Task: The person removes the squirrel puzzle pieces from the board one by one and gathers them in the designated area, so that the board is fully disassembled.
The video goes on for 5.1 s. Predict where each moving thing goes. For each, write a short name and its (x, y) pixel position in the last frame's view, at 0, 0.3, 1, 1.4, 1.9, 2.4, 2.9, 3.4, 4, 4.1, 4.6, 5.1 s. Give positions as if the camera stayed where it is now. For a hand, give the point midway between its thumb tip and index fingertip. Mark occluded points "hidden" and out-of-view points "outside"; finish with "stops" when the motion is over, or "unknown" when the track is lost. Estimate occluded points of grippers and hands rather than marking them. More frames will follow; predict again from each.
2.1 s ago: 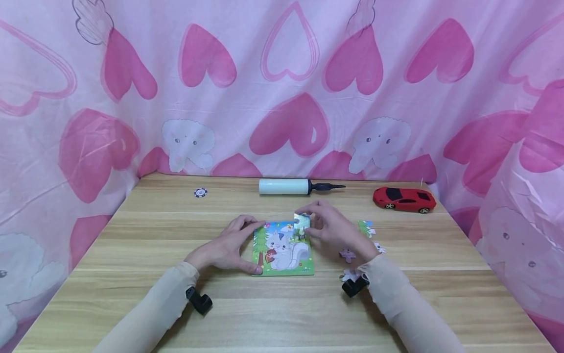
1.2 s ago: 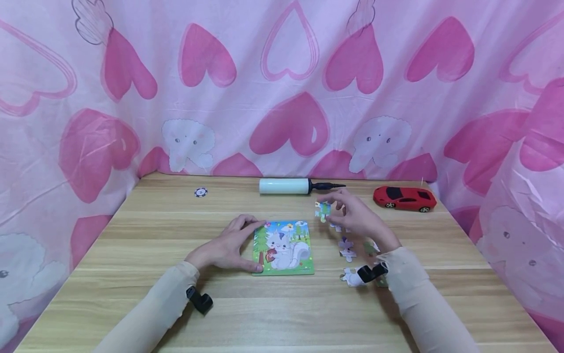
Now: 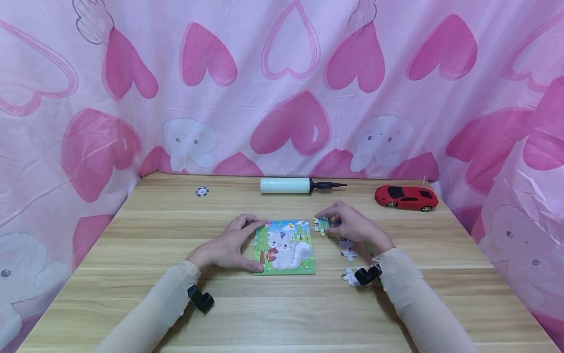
right hand: (321, 225) (322, 225) (322, 224) (319, 207) (309, 209) (300, 232) (299, 243) (297, 247) (297, 248) (297, 248) (298, 246) (302, 237)

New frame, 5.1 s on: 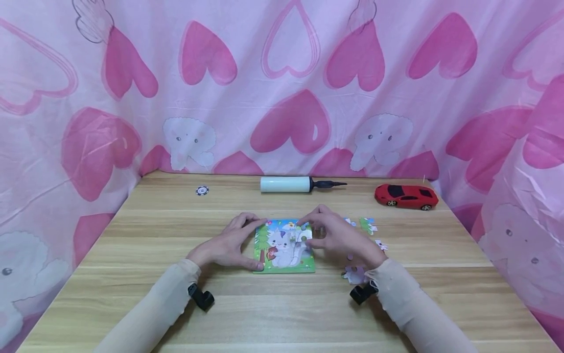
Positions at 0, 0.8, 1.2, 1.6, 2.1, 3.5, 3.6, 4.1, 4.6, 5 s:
white and green tail-tip puzzle piece: (303, 234) (322, 221) (328, 231) (326, 242) (324, 244) (323, 245) stops
right hand: (302, 236) (323, 221) (329, 232) (326, 244) (324, 246) (323, 242) (322, 240) (312, 236) (302, 244) (300, 252)

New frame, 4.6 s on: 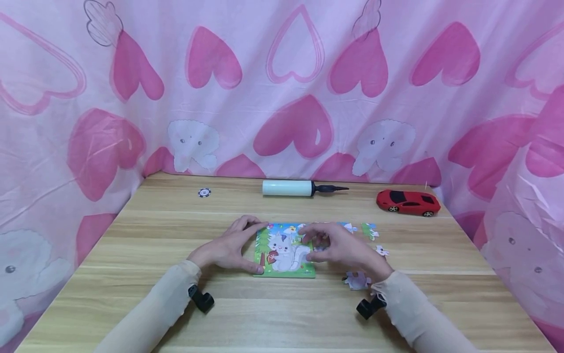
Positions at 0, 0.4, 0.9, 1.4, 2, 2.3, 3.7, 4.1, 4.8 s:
green and white corner puzzle piece: (305, 266) (305, 266) (304, 263) (304, 262) (304, 262) (303, 260) (330, 247) (331, 259) (328, 272)
right hand: (303, 248) (301, 256) (300, 264) (301, 264) (301, 265) (301, 264) (332, 248) (333, 260) (329, 274)

